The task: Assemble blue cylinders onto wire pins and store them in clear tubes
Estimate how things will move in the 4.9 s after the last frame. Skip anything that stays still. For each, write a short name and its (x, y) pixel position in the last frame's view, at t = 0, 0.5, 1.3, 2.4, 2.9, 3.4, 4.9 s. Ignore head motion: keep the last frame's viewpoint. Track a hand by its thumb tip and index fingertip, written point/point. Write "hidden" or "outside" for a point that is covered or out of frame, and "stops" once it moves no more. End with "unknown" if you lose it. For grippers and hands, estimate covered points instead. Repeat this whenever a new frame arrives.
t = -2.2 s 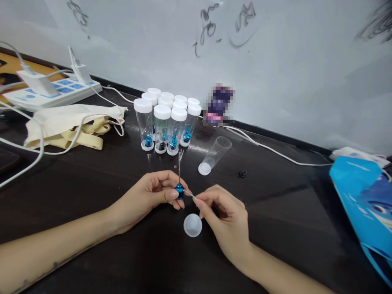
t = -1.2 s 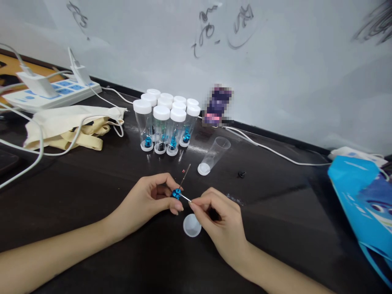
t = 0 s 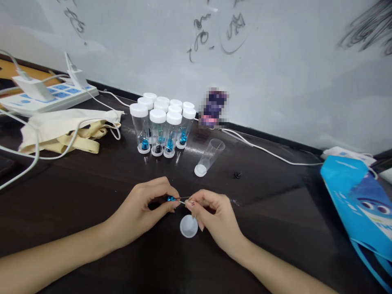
blue cylinder with wire pin: (171, 199) (167, 189) (169, 194) (171, 198) (171, 197) (170, 197) (170, 200)
thin metal tool: (183, 203) (182, 192) (185, 199) (182, 201) stops
left hand: (178, 202)/(180, 207) (177, 189)/(176, 195) (179, 197)/(178, 203) (179, 204)/(178, 204) (180, 200)/(178, 204) (180, 201)/(178, 204) (180, 202)/(180, 207)
right hand: (188, 202)/(188, 211) (192, 201)/(185, 193) (195, 198)/(187, 195) (194, 205)/(185, 204) (189, 209)/(182, 200) (199, 205)/(185, 200) (193, 206)/(183, 205)

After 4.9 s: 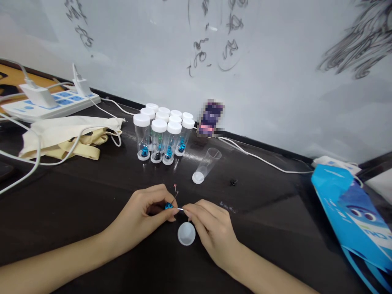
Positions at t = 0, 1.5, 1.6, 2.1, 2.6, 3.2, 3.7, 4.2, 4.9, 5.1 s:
left hand: (178, 209)/(179, 214) (178, 206)/(177, 212) (178, 206)/(177, 212) (180, 209)/(178, 216) (180, 204)/(175, 209) (179, 208)/(178, 214) (182, 212)/(179, 209) (181, 204)/(177, 206) (180, 204)/(178, 207) (181, 209)/(180, 213)
right hand: (191, 213)/(181, 211) (191, 213)/(180, 207) (190, 213)/(181, 205) (195, 208)/(185, 205) (195, 209)/(184, 207) (194, 213)/(183, 208) (197, 206)/(185, 200) (195, 206)/(185, 205) (191, 211)/(181, 204) (195, 206)/(184, 199)

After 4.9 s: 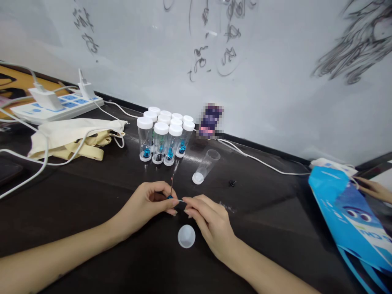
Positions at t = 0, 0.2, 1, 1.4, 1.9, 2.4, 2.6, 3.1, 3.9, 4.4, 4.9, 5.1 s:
blue cylinder with wire pin: (170, 198) (172, 203) (173, 204) (169, 197) (168, 197) (174, 195) (183, 202) (202, 204) (200, 200) (202, 203) (203, 207) (202, 207)
thin metal tool: (182, 202) (186, 207) (184, 207) (211, 183) (221, 135) hidden hidden hidden hidden hidden hidden hidden
small black ring part: (232, 183) (232, 183) (232, 183) (232, 183) (232, 183) (241, 187) (237, 189) (228, 194) (208, 204) (209, 205) stops
left hand: (181, 202)/(179, 205) (182, 207)/(181, 211) (183, 213)/(178, 210) (178, 189)/(177, 194) (176, 187)/(182, 194) (180, 194)/(183, 192) (187, 201)/(188, 198) (203, 207)/(199, 201) (201, 205)/(201, 198) (204, 209)/(203, 200) (205, 213)/(203, 203) (204, 214)/(201, 204)
right hand: (191, 209)/(182, 202) (194, 204)/(184, 198) (199, 208)/(189, 215) (227, 185)/(213, 188) (231, 141)/(220, 138) (238, 182)/(238, 180) (236, 183)/(237, 186) (230, 182)/(223, 182) (211, 208)/(212, 203) (211, 209)/(215, 209) (214, 211)/(216, 212) (213, 212)/(214, 211)

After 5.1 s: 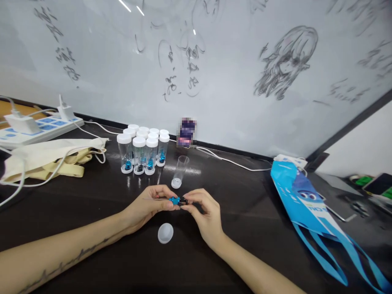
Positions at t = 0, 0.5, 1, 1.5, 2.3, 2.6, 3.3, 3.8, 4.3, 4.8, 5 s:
small black ring part: (184, 202) (183, 203) (184, 205) (183, 205) (182, 208) (183, 208) (182, 210) (183, 209) (182, 210) (182, 205) (182, 206)
right hand: (185, 204)/(184, 202) (185, 205)/(184, 200) (184, 206)/(184, 201) (184, 207)/(183, 201) (184, 209)/(181, 205) (182, 208)/(181, 205) (180, 211)/(184, 209) (181, 208)/(186, 206) stops

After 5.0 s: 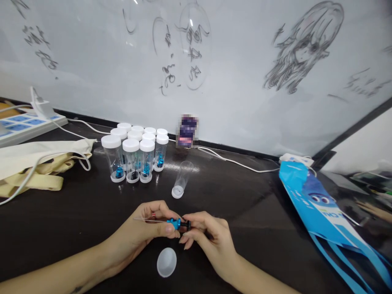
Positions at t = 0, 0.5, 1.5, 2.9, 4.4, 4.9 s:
right hand: (187, 229)/(183, 222) (187, 228)/(181, 224) (190, 227)/(181, 240) (189, 226)/(184, 224) stops

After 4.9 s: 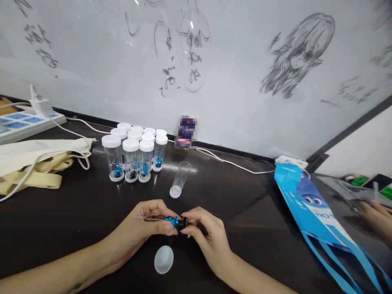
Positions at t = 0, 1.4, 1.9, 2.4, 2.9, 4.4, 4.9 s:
left hand: (176, 228)/(174, 223) (176, 225)/(174, 221) (176, 227)/(174, 222) (176, 228)/(175, 222) (176, 224)/(174, 221) (173, 219)/(171, 214) (174, 220)/(171, 214)
right hand: (184, 225)/(181, 224) (184, 226)/(183, 223) (185, 226)/(182, 223) (181, 231)/(181, 228) (181, 231)/(181, 220) (195, 222)/(183, 218) (204, 224)/(181, 216)

